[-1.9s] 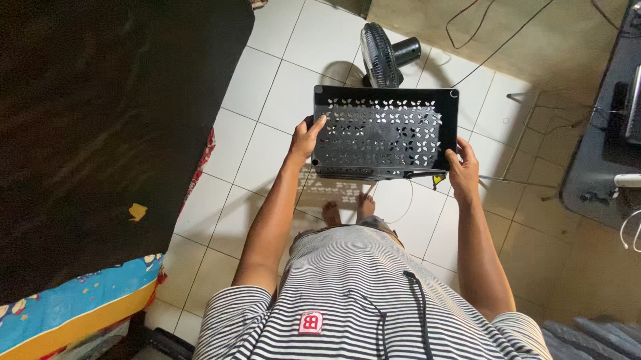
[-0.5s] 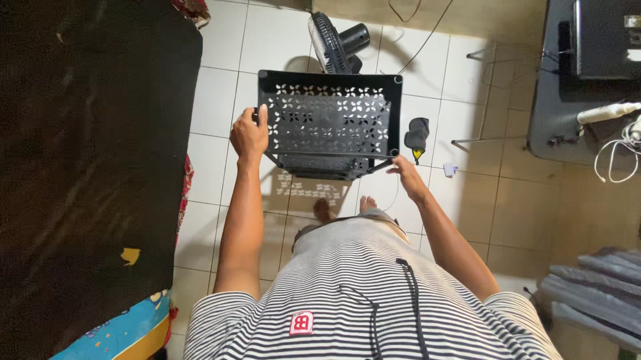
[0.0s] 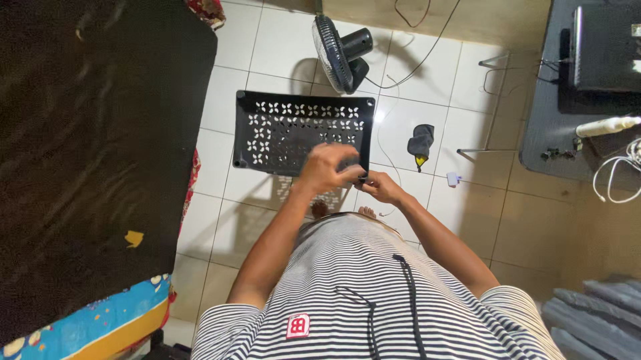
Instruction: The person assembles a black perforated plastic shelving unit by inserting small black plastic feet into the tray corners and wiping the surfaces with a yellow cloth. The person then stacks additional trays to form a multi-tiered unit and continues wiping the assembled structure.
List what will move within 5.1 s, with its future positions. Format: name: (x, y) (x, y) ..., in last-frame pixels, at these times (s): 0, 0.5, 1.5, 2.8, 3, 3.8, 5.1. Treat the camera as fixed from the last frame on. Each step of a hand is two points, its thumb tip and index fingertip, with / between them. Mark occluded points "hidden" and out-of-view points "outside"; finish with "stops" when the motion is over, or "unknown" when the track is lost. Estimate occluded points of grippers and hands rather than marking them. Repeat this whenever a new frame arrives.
black perforated plastic shelving unit: (303, 135) (304, 131) (309, 134) (291, 117) (289, 118) (285, 120) (262, 119)
left hand: (360, 169)/(353, 153) (363, 179)/(360, 166) (368, 183)/(366, 170) (328, 162)/(311, 125) (339, 134)/(322, 115) (352, 163)/(348, 147) (285, 155)/(290, 145)
right hand: (359, 186)/(354, 181) (358, 186)/(356, 183) (362, 184)/(362, 178) (356, 146)/(353, 143) (356, 152)/(351, 146) (370, 162)/(358, 149) (342, 137)/(348, 116)

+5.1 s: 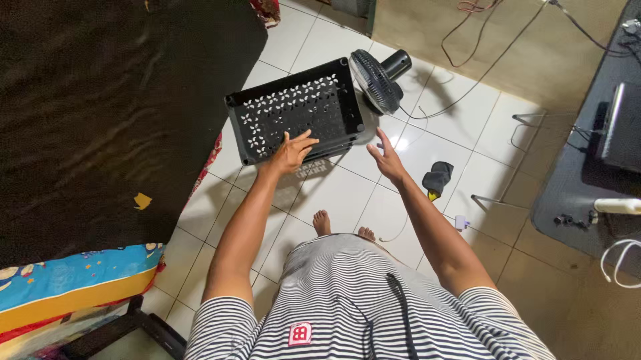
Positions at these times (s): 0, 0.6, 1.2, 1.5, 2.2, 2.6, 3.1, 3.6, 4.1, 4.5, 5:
black perforated plastic shelving unit: (296, 112) (301, 103) (302, 105) (302, 105) (300, 102) (299, 99) (302, 105) (308, 117) (315, 129) (315, 133) (303, 148)
left hand: (309, 150)/(316, 142) (337, 140)/(342, 126) (351, 139)/(353, 128) (350, 139)/(353, 128) (348, 141)/(352, 130) (348, 146)/(350, 124) (353, 150)/(342, 121) (349, 167)/(339, 155) (322, 106)/(311, 67) (327, 104)/(309, 68) (377, 113)/(364, 84)
right hand: (367, 146)/(378, 127) (349, 145)/(347, 134) (349, 146)/(346, 141) (349, 147)/(345, 144) (348, 144)/(345, 139) (362, 123)/(371, 118) (349, 97)/(368, 73) (344, 86)/(361, 68) (340, 94)/(349, 99) (380, 82)/(376, 80) (423, 222)/(423, 219)

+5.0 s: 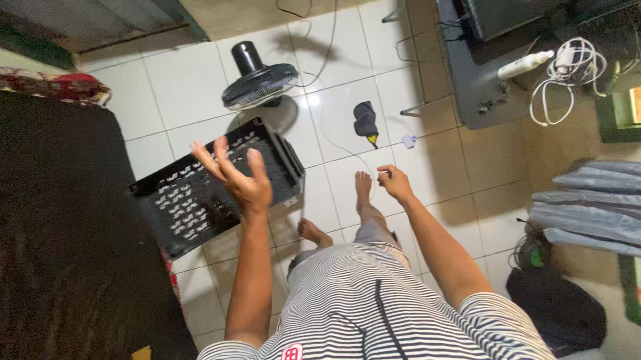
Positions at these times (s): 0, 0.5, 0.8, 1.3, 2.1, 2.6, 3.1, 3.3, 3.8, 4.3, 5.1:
black perforated plastic shelving unit: (215, 187) (215, 187) (215, 187) (215, 187) (215, 187) (215, 187) (268, 152) (279, 152) (277, 148) (281, 157) (310, 139)
yellow and grey cloth: (366, 122) (366, 122) (366, 122) (366, 124) (353, 115) (299, 164) (251, 168) (261, 164) (231, 175) (280, 170) (288, 175)
left hand: (257, 150)/(220, 139) (371, 140)/(364, 131) (362, 134)/(356, 129) (350, 144)/(345, 142) (353, 109)/(354, 103) (236, 182)/(241, 171) (225, 200)/(199, 199) (223, 198)/(202, 199) (209, 206)/(203, 194) (215, 211)/(212, 200) (243, 180)/(240, 168)
right hand: (380, 174)/(378, 169) (390, 154)/(387, 154) (376, 148)/(375, 145) (366, 145)/(369, 141) (370, 114)/(363, 112) (310, 153)/(308, 149) (267, 169)/(248, 153) (261, 181)/(247, 159) (223, 202)/(209, 184) (302, 194)/(286, 194) (299, 199)/(283, 192)

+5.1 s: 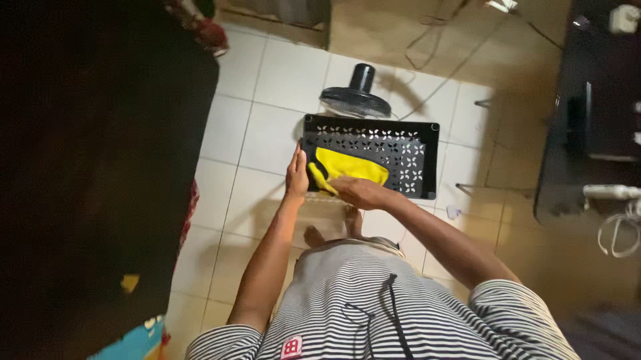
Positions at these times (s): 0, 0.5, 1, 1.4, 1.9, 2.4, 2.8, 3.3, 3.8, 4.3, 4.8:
black perforated plastic shelving unit: (370, 157) (422, 145) (421, 129) (418, 121) (416, 124) (418, 122) (416, 125) (419, 123) (418, 122) (415, 125) (424, 132)
yellow and grey cloth: (349, 169) (424, 161) (398, 144) (456, 140) (384, 134) (449, 122) (383, 114) (447, 113) (456, 64) (450, 86) (386, 89)
left hand: (301, 153)/(301, 143) (358, 140)/(355, 129) (361, 121)/(358, 111) (359, 115)/(354, 106) (358, 111)/(356, 101) (363, 113)/(354, 98) (361, 112)/(354, 99) (363, 111)/(357, 97) (366, 109)/(359, 95) (363, 112)/(356, 97) (365, 115)/(360, 99)
right hand: (340, 197)/(330, 183) (409, 187)/(403, 171) (391, 162)/(383, 152) (454, 158)/(461, 150) (373, 160)/(373, 151) (431, 143)/(436, 121) (364, 142)/(361, 117) (430, 131)/(435, 105) (449, 83)/(463, 59) (465, 100)/(467, 88) (375, 83)/(385, 82)

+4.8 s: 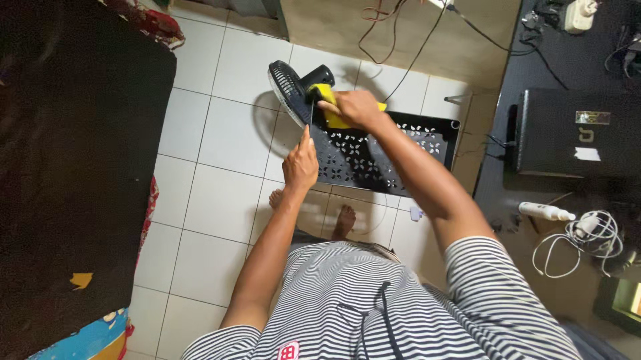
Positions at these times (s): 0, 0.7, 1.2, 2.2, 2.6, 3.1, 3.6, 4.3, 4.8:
black perforated plastic shelving unit: (381, 150) (380, 149) (380, 150) (378, 151) (378, 149) (380, 168) stops
yellow and grey cloth: (339, 108) (363, 116) (386, 120) (425, 162) (425, 158) (489, 180) (494, 188) stops
small black plastic foot: hidden hidden hidden hidden hidden hidden hidden (493, 259) (479, 228)
left hand: (312, 142)/(306, 125) (312, 140)/(307, 122) (312, 139)/(309, 123) (323, 137)/(325, 122) (321, 133)/(321, 121) (388, 168)/(387, 150) (478, 283)/(490, 279) (484, 254)/(492, 245) (478, 221)/(488, 207)
right hand: (321, 108)/(334, 104) (362, 116)/(370, 109) (399, 117)/(397, 107) (441, 185)/(450, 177) (444, 178)/(453, 166) (522, 196)/(539, 187) (493, 261)/(511, 259) (492, 258)/(503, 262) (477, 230)/(487, 225)

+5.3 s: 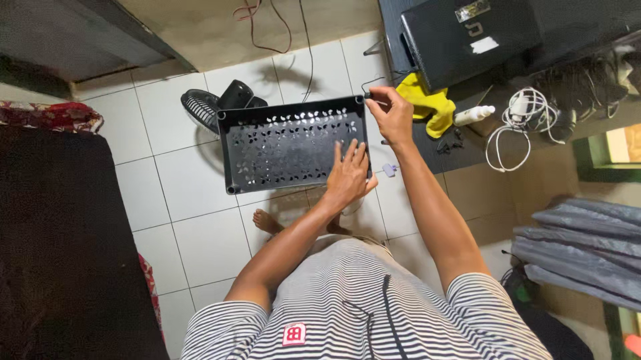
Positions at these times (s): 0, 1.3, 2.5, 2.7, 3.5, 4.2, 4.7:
black perforated plastic shelving unit: (293, 145) (285, 156) (282, 156) (285, 159) (303, 160) (303, 160) (295, 162)
small black plastic foot: (369, 96) (361, 133) (359, 139) (360, 140) (367, 140) stops
small black plastic foot: hidden hidden hidden hidden (464, 165) (443, 138) (255, 113)
left hand: (375, 175)/(363, 152) (356, 131)/(353, 138) (359, 135)/(353, 140) (360, 134)/(354, 140) (454, 168)/(446, 162) (423, 158)/(422, 149) (221, 136)/(213, 127)
right hand: (367, 103)/(371, 93) (363, 140)/(362, 128) (363, 139)/(363, 138) (364, 137)/(363, 135) (459, 167)/(471, 163) (440, 143)/(448, 134) (257, 114)/(254, 112)

